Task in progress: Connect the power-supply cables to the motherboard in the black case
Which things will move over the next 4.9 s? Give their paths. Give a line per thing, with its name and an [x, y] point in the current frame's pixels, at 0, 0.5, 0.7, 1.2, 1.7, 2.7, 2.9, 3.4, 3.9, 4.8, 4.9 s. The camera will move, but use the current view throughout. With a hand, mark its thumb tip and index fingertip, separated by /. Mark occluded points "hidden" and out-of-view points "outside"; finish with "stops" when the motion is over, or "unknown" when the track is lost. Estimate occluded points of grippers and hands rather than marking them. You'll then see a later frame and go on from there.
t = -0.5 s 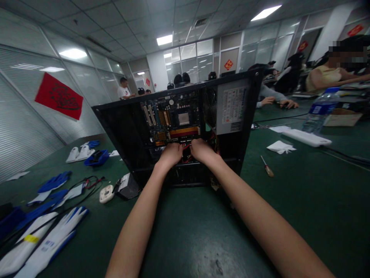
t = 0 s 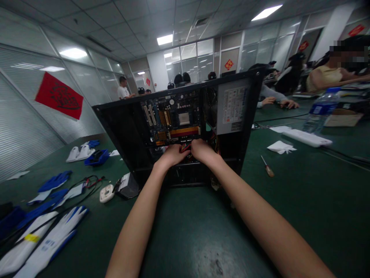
multicolored power cable bundle with black 24-pin connector: [186, 148] [187, 150] [188, 149] [187, 149] [187, 148] [177, 136] [171, 144] [162, 144] [164, 142] [171, 130] [172, 129]
left hand: [188, 150]/[184, 155] [186, 150]/[183, 155] [186, 149]/[183, 155] [188, 152]/[185, 157] [186, 153]/[183, 155] [175, 129]/[177, 136] [161, 126]/[169, 138] [140, 115]/[160, 131] [150, 112]/[167, 136] [165, 125]/[165, 129] [167, 126]/[166, 128]
right hand: [192, 150]/[192, 149] [192, 148]/[193, 149] [194, 148]/[193, 148] [192, 149]/[194, 148] [188, 154]/[190, 153] [187, 121]/[186, 127] [180, 123]/[179, 129] [175, 127]/[176, 136] [156, 155]/[168, 162] [164, 134]/[170, 145] [164, 133]/[170, 143]

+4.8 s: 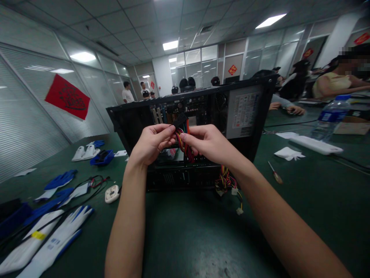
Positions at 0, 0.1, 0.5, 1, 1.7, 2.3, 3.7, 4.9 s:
multicolored power cable bundle with black 24-pin connector: [183, 132] [184, 131] [188, 129] [193, 129] [197, 124] [197, 126] [192, 136] [193, 150]
left hand: [178, 128]/[175, 131] [179, 128]/[177, 130] [183, 128]/[181, 128] [190, 126]/[186, 132] [199, 124]/[200, 119] [196, 127]/[196, 141] [188, 136]/[190, 147] [189, 149]/[188, 155]
right hand: [178, 136]/[181, 147] [178, 135]/[181, 145] [180, 133]/[186, 134] [189, 125]/[192, 127] [193, 120]/[195, 122] [193, 118]/[197, 125] [191, 129]/[191, 133] [193, 146]/[197, 150]

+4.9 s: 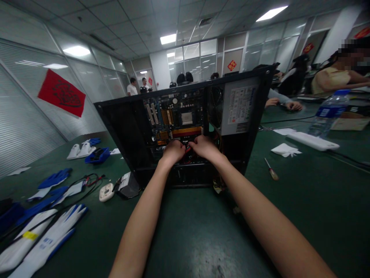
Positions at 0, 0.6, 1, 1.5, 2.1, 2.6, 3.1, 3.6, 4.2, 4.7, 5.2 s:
left hand: [184, 147]/[184, 153] [185, 146]/[185, 151] [185, 145]/[185, 151] [185, 145]/[184, 149] [185, 144]/[184, 149] [183, 142]/[181, 146] [183, 143]/[181, 145] [184, 143]/[182, 146] [183, 143]/[182, 146] [183, 143]/[181, 146] [188, 145]/[186, 147]
right hand: [189, 143]/[193, 148] [190, 143]/[192, 149] [192, 143]/[191, 147] [193, 144]/[192, 146] [193, 144]/[191, 147] [193, 143]/[191, 146] [193, 143]/[191, 145] [194, 146]/[193, 150] [196, 146]/[195, 146] [196, 145]/[195, 146] [192, 142]/[193, 147]

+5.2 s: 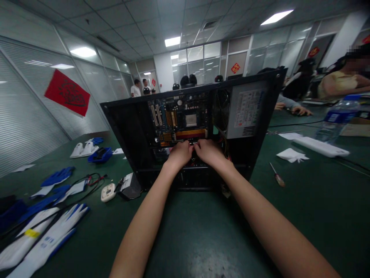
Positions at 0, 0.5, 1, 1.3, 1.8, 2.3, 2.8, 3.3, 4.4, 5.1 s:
multicolored power cable bundle with black 24-pin connector: [194, 148] [192, 148] [191, 148] [192, 148] [193, 148] [191, 151] [193, 152] [194, 151] [186, 153] [180, 149]
left hand: [192, 146]/[190, 149] [191, 147]/[192, 150] [189, 151]/[192, 150] [188, 151]/[191, 150] [190, 151]/[193, 151] [190, 155]/[192, 158] [189, 158]/[193, 160] [191, 158]/[195, 159] [181, 129]/[180, 142] [162, 125]/[174, 135]
right hand: [196, 144]/[197, 149] [195, 147]/[195, 149] [193, 149]/[194, 154] [193, 149]/[194, 153] [193, 148]/[194, 153] [192, 152]/[194, 156] [192, 153]/[198, 158] [193, 152]/[200, 157] [198, 130]/[193, 143] [203, 128]/[196, 140]

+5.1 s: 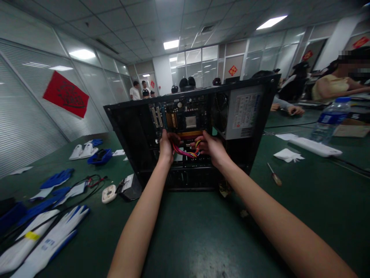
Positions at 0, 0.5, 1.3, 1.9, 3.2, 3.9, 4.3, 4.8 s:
multicolored power cable bundle with black 24-pin connector: [180, 150] [181, 151] [188, 158] [189, 158] [189, 159] [183, 151] [200, 133] [192, 139]
left hand: [162, 126]/[175, 137] [167, 125]/[179, 140] [183, 132]/[185, 149] [185, 137]/[187, 150] [185, 137]/[188, 151] [185, 126]/[184, 142] [187, 129]/[189, 124] [189, 129]/[189, 122]
right hand: [203, 130]/[196, 141] [202, 130]/[196, 142] [190, 144]/[190, 155] [189, 148]/[191, 158] [191, 147]/[193, 154] [174, 155]/[185, 163] [195, 123]/[196, 137] [186, 136]/[190, 144]

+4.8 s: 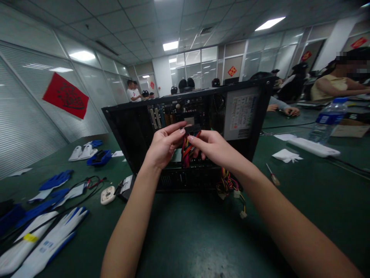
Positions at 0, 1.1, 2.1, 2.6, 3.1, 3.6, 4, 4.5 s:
multicolored power cable bundle with black 24-pin connector: [190, 141] [196, 139] [197, 138] [198, 135] [198, 135] [192, 154] stops
left hand: [186, 131]/[187, 124] [193, 135]/[196, 125] [192, 133]/[194, 122] [198, 136]/[195, 116] [195, 137]/[197, 147] [188, 151]/[188, 160] [187, 151]/[186, 156] [186, 150]/[186, 155]
right hand: [184, 138]/[188, 145] [189, 135]/[194, 142] [194, 134]/[196, 139] [195, 130]/[197, 137] [194, 129]/[196, 137] [193, 147]/[197, 153] stops

